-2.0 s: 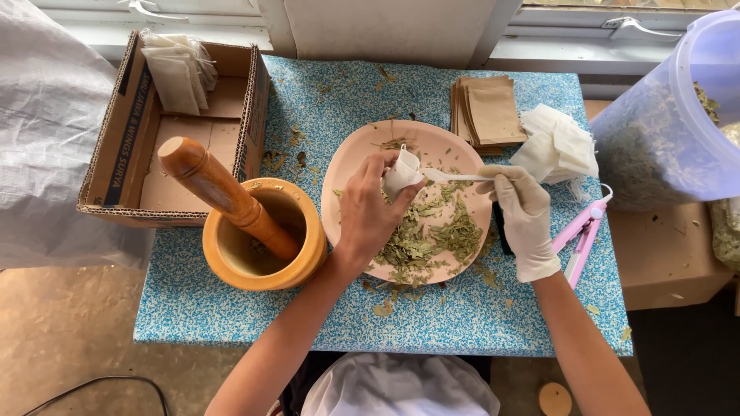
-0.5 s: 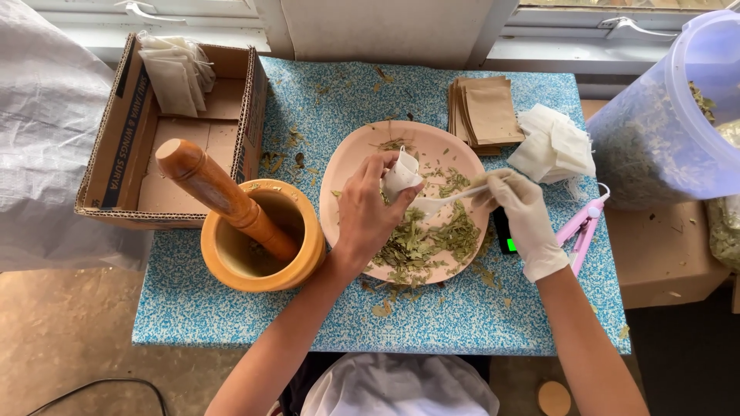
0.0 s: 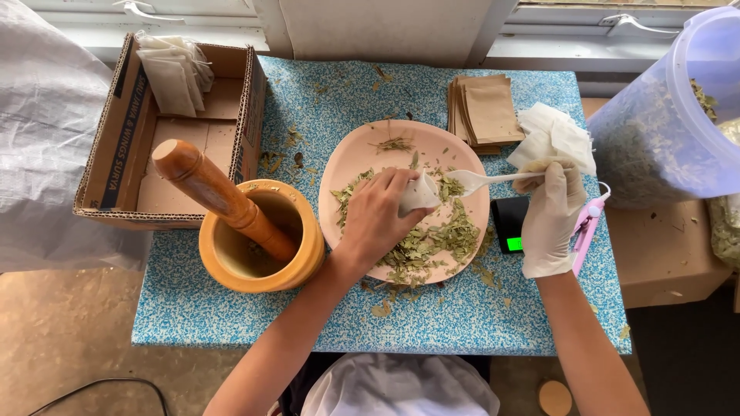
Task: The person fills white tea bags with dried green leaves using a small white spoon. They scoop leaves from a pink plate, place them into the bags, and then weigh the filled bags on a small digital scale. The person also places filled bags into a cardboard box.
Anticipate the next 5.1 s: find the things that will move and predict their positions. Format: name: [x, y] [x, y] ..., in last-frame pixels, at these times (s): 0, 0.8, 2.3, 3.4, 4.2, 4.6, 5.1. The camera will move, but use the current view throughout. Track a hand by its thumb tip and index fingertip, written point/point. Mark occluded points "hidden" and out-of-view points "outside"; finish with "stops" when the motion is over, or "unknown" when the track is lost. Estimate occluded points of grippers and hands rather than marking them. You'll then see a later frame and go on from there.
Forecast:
small white plastic spoon: [493, 179] [478, 185] [450, 206] [421, 223] [418, 223] [454, 198] [439, 212]
white tea bag: [419, 194] [412, 191] [393, 171] stops
left hand: [426, 214]/[416, 179] [422, 204]/[412, 173] [417, 181]/[388, 145] stops
right hand: [554, 165]/[532, 170] [530, 219]/[515, 203] [493, 197]/[472, 202] [452, 204]/[446, 210] [451, 207]/[443, 210] [500, 179]/[482, 187] [483, 182]/[466, 192]

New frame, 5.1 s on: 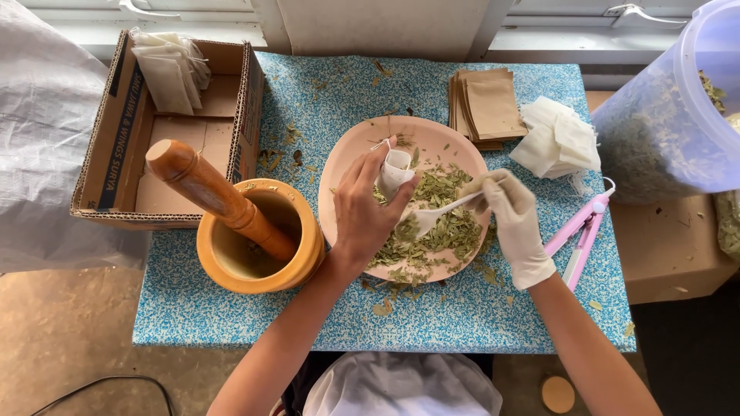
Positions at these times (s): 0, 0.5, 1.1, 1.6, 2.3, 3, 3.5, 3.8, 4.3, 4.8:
small white plastic spoon: [442, 210] [490, 171] [457, 196] [463, 180] [407, 242] stops
white tea bag: [395, 172] [416, 193] [416, 194] [397, 180] [421, 217] [432, 214] [443, 208] [436, 203] [436, 212] [444, 216]
left hand: [417, 180]/[394, 141] [428, 209]/[416, 170] [426, 210]/[416, 171] [417, 183]/[397, 147] [400, 169]/[426, 156] [429, 222]/[433, 208] [438, 201]/[465, 183] [432, 196]/[441, 202] [448, 213]/[438, 214] [445, 215]/[432, 216]
right hand: [486, 179]/[469, 190] [558, 167]/[534, 171] [500, 208]/[490, 204] [516, 177]/[502, 173] [447, 204]/[443, 188] [454, 201]/[446, 188] [439, 205]/[445, 207] [463, 196]/[460, 193] [438, 215]/[443, 207] [452, 206]/[453, 204]

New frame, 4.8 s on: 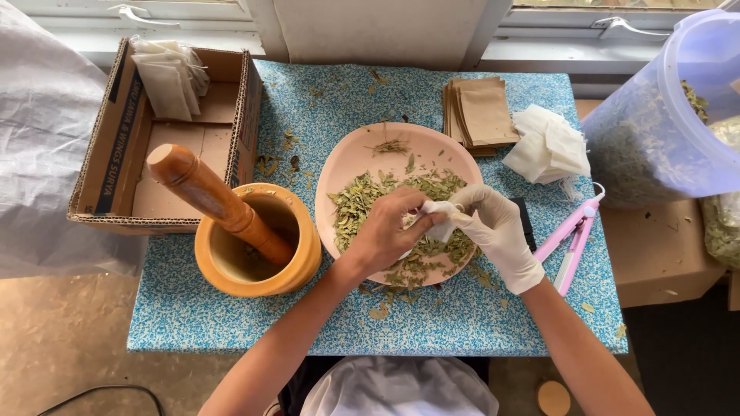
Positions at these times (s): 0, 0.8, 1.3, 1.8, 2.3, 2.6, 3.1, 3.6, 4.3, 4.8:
white tea bag: [438, 218] [444, 218] [454, 206] [517, 202] [535, 204] [527, 207] stops
left hand: [440, 218]/[427, 219] [441, 221]/[435, 221] [454, 230]/[445, 221] [504, 209]/[491, 211] [522, 199]/[516, 197] [514, 198]/[509, 198] [502, 192]/[508, 191] [503, 192]/[507, 189] [502, 192]/[506, 189] [517, 185]/[517, 171]
right hand: [446, 209]/[447, 207] [448, 203]/[453, 200] [476, 189]/[480, 175] [531, 209]/[546, 184] [548, 216]/[557, 191] [554, 217]/[555, 197] [559, 208]/[564, 197] [557, 207]/[561, 198] [555, 206]/[559, 198] [536, 216]/[546, 191]

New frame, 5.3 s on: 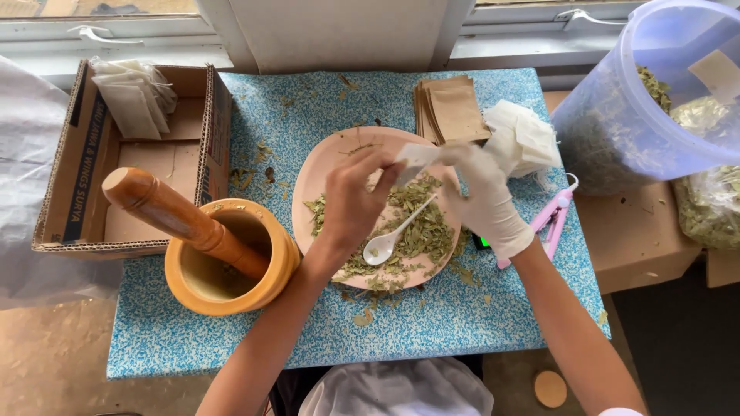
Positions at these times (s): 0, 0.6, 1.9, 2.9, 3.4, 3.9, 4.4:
small white plastic spoon: [399, 230] [410, 188] [422, 174] [433, 168] [428, 178] [425, 177] [421, 178]
white tea bag: [414, 162] [373, 163] [399, 181] [400, 172] [400, 178] [394, 179] [391, 178]
left hand: [405, 168]/[401, 169] [374, 170]/[366, 178] [390, 187]/[388, 183] [386, 177]/[392, 179] [391, 180]/[393, 190] [375, 173]/[388, 181] [373, 173]/[385, 183]
right hand: [436, 172]/[427, 157] [425, 188]/[427, 193] [448, 169]/[436, 166] [447, 171]/[442, 165] [440, 174]/[435, 174] stops

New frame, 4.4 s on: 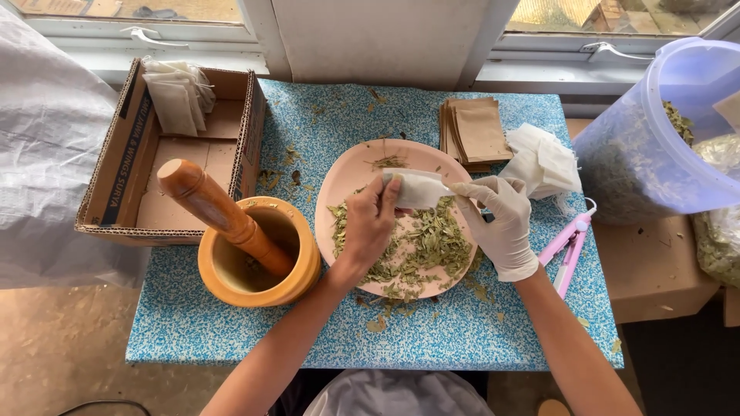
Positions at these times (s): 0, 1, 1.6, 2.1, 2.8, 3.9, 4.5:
small white plastic spoon: [446, 191] [445, 197] [440, 197] [444, 192] [428, 210] [404, 225] [404, 225]
white tea bag: [413, 190] [420, 196] [412, 193] [407, 189] [393, 161] [431, 209] [430, 214]
left hand: [397, 183]/[406, 194] [406, 188]/[406, 194] [399, 185]/[404, 194] [389, 178]/[396, 194] [367, 169]/[387, 173] [431, 209]/[427, 211] [430, 212]/[426, 213]
right hand: [459, 191]/[454, 184] [450, 197]/[450, 197] [449, 195]/[447, 192] [458, 192]/[455, 187] [441, 206]/[437, 203] [450, 204]/[451, 199] [441, 213]/[447, 203]

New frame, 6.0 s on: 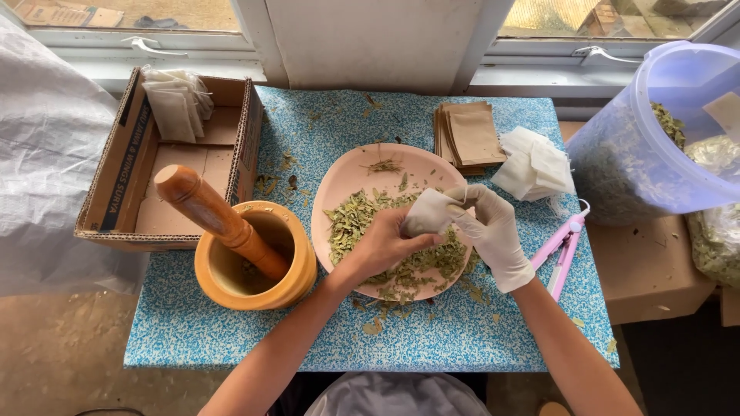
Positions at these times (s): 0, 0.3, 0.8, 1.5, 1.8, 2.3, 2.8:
white tea bag: [430, 214] [429, 211] [467, 200] [510, 222] stops
left hand: [439, 243]/[433, 234] [437, 224]/[437, 231] [448, 203]/[444, 208] [499, 214]/[482, 214] [496, 213]/[486, 205] [489, 209]/[485, 206] [488, 212]/[485, 209]
right hand: [447, 203]/[446, 196] [448, 203]/[451, 199] [482, 201]/[494, 185] [528, 221]/[535, 211] [533, 217]/[537, 210] [538, 215]/[539, 210] [539, 214]/[538, 211]

